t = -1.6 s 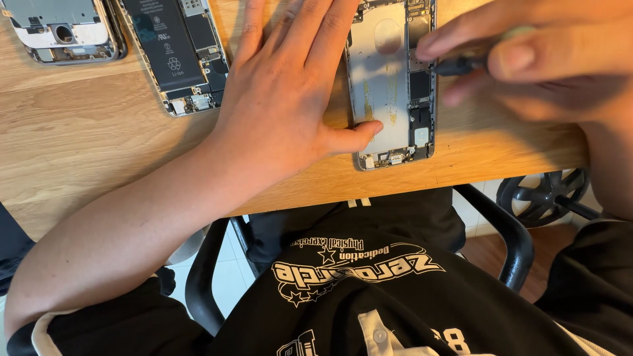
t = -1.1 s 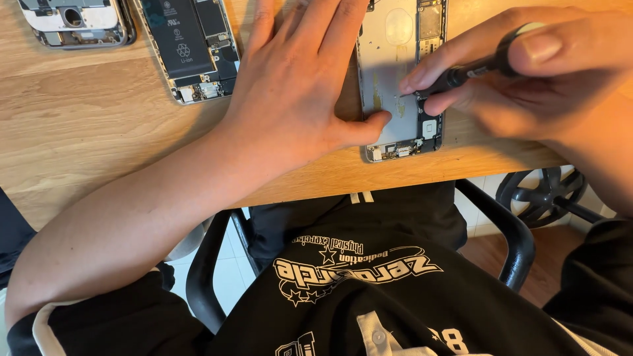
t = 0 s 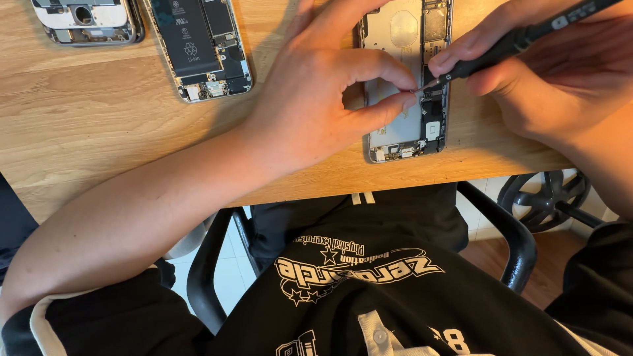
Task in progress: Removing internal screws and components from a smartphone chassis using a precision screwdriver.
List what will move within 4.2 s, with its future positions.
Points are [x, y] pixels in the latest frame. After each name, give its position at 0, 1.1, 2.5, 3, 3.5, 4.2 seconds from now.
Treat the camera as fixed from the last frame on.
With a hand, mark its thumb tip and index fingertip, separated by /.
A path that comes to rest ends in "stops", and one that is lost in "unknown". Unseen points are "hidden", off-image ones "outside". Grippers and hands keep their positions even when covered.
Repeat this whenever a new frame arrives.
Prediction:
open smartphone chassis without battery: [405, 69] [405, 70] [405, 77] [396, 59] [389, 57] [388, 60]
black precision screwdriver: [524, 38] [521, 42] [515, 51] [528, 60] [499, 84] [498, 95]
left hand: [411, 101]/[411, 89] [409, 97]/[408, 89] [415, 111]/[418, 74] [392, 159]/[414, 6] [385, 133]/outside [387, 136]/[392, 1]
right hand: [468, 81]/[462, 56] [467, 82]/[465, 57] [465, 83]/[466, 64] [464, 75]/[472, 76] [465, 110]/[451, 85] [465, 125]/[450, 85]

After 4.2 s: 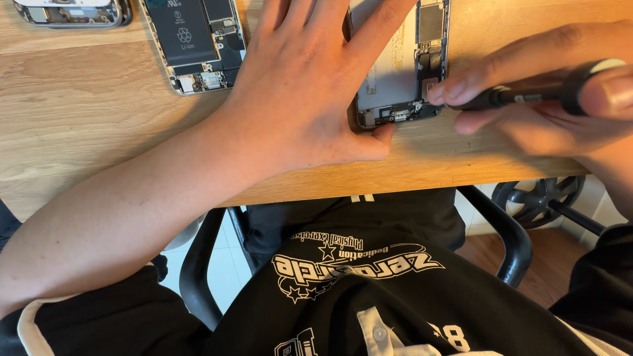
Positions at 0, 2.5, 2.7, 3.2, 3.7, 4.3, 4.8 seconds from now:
open smartphone chassis without battery: [400, 51] [438, 118] [439, 120] [438, 121] [436, 120] stops
black precision screwdriver: [519, 95] outside [528, 13] [531, 15] [563, 20] [557, 24] [552, 34]
left hand: [394, 134]/outside [411, 165]/[399, 28] [413, 170]/[398, 23] [415, 170]/[398, 21] [412, 162]/[411, 38] [409, 155]/[398, 41] [410, 155]/[404, 32]
right hand: [481, 126]/[467, 82] [502, 3]/outside [504, 57]/[455, 33] [494, 23]/[491, 15] [490, 47]/[591, 7] [488, 46]/outside [508, 45]/[557, 21]

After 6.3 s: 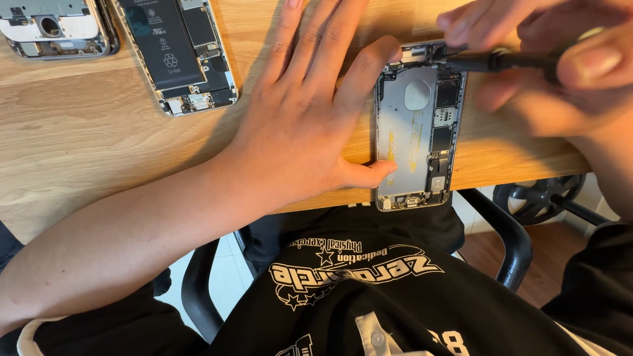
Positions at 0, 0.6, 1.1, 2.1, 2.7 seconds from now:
open smartphone chassis without battery: [418, 126] [418, 126] [419, 128] [397, 82] [394, 73]
black precision screwdriver: [506, 60] [501, 51] [506, 47] [540, 31] [523, 61]
left hand: [394, 167]/[388, 45] [397, 168]/[389, 45] [395, 168]/[390, 54] [381, 130]/outside [359, 183]/[385, 5]
right hand: [481, 86]/[551, 68] [469, 78]/[570, 50] [485, 54]/[566, 34] [519, 100]/[469, 54] [467, 75]/[466, 73]

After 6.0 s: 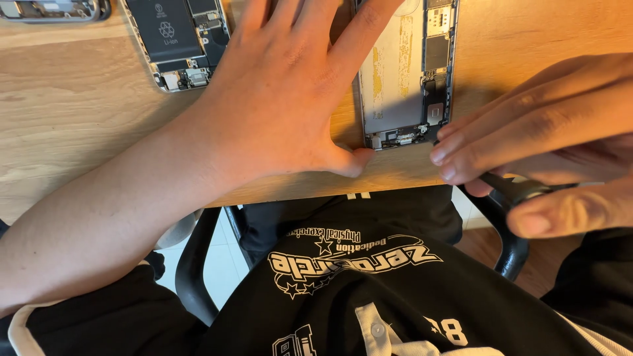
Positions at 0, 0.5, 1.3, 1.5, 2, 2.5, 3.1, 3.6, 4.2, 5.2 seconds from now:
open smartphone chassis without battery: [407, 61] [407, 46] [433, 84] [431, 73] [433, 64] [434, 64] [431, 69] [430, 67] [430, 69] [409, 38]
black precision screwdriver: [493, 182] [540, 20] [483, 13] [509, 1] outside outside [530, 15] [540, 11] [540, 16] [502, 117]
left hand: [367, 172]/outside [387, 147]/outside [406, 170]/outside [405, 165]/outside [427, 92]/[430, 83] [426, 87]/[426, 86] [427, 82]/[430, 83] [426, 90]/[432, 80] [425, 83]/[425, 83] [384, 155]/outside
right hand: [513, 229]/[446, 170] [494, 60]/[477, 58] [436, 34]/[431, 45] [468, 28]/[457, 37] [517, 16]/[513, 8] [511, 32]/[498, 15] [504, 40]/[491, 25] [504, 39]/[485, 24] [502, 49]/[487, 31] [543, 134]/[457, 110]

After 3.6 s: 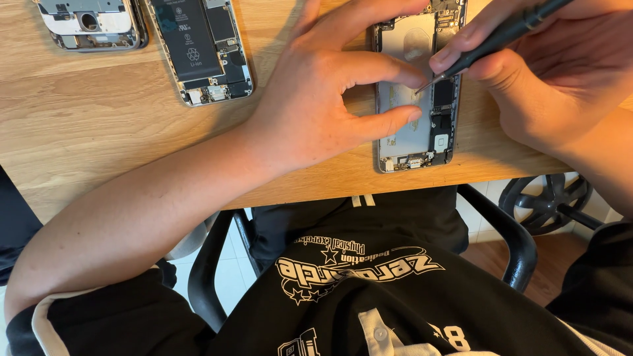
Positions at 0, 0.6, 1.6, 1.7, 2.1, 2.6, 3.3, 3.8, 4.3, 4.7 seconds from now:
open smartphone chassis without battery: [417, 83] [417, 85] [400, 59] [400, 60] [400, 61] [400, 63] [401, 61] [401, 58] [426, 82] [425, 86]
black precision screwdriver: [502, 36] [504, 40] [481, 123] [471, 126] [463, 129] [465, 152] [463, 156] [461, 148] [482, 20] [460, 19]
left hand: [416, 103]/[419, 93] [414, 96]/[413, 96] [383, 162]/outside [385, 159]/outside [386, 158]/[400, 0] [387, 160]/[399, 1] [388, 155]/outside [385, 164]/outside [403, 186]/[402, 9] [406, 186]/[401, 6]
right hand: [474, 59]/[462, 47] [473, 67]/[464, 52] [515, 136]/[443, 118] [510, 136]/[425, 123] [496, 140]/[417, 125] [501, 190]/[440, 166] [508, 186]/[453, 138] [483, 184]/[432, 148] [447, 45]/[439, 48] [418, 32]/[431, 45]

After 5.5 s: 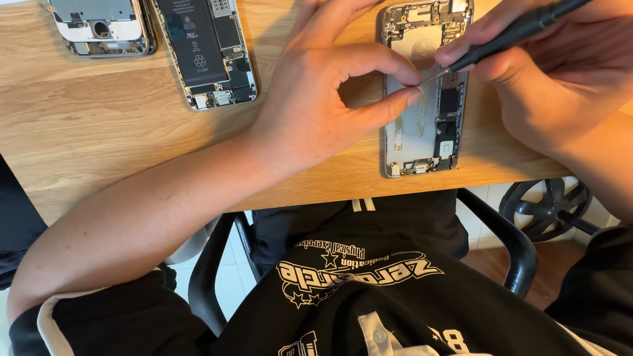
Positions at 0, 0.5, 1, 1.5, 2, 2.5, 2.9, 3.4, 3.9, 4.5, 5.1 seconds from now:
open smartphone chassis without battery: [425, 89] [426, 89] [425, 90] [423, 90] [410, 75] [410, 76] [409, 76] [408, 74] [409, 68] [411, 68] [429, 65]
black precision screwdriver: [514, 34] [523, 40] [522, 43] [519, 54] [466, 145] [451, 146] [458, 172] [460, 170] [447, 173] [463, 73] [440, 188]
left hand: [417, 93]/[411, 83] [415, 95]/[411, 87] [417, 94]/[411, 89] [401, 202]/[431, 48] [387, 176]/[403, 11] [386, 174]/[401, 15] [389, 168]/[399, 16] [386, 169]/[399, 11] [391, 172]/[408, 4] [414, 134]/[419, 14] [394, 67]/outside
right hand: [483, 58]/[478, 42] [484, 68]/[481, 51] [479, 75]/[476, 53] [480, 79]/[475, 66] [496, 160]/[414, 141] [480, 164]/[409, 145] [483, 211]/[446, 170] [493, 208]/[431, 153] [465, 211]/[423, 156] [521, 37]/[473, 49] [413, 183]/[432, 129]

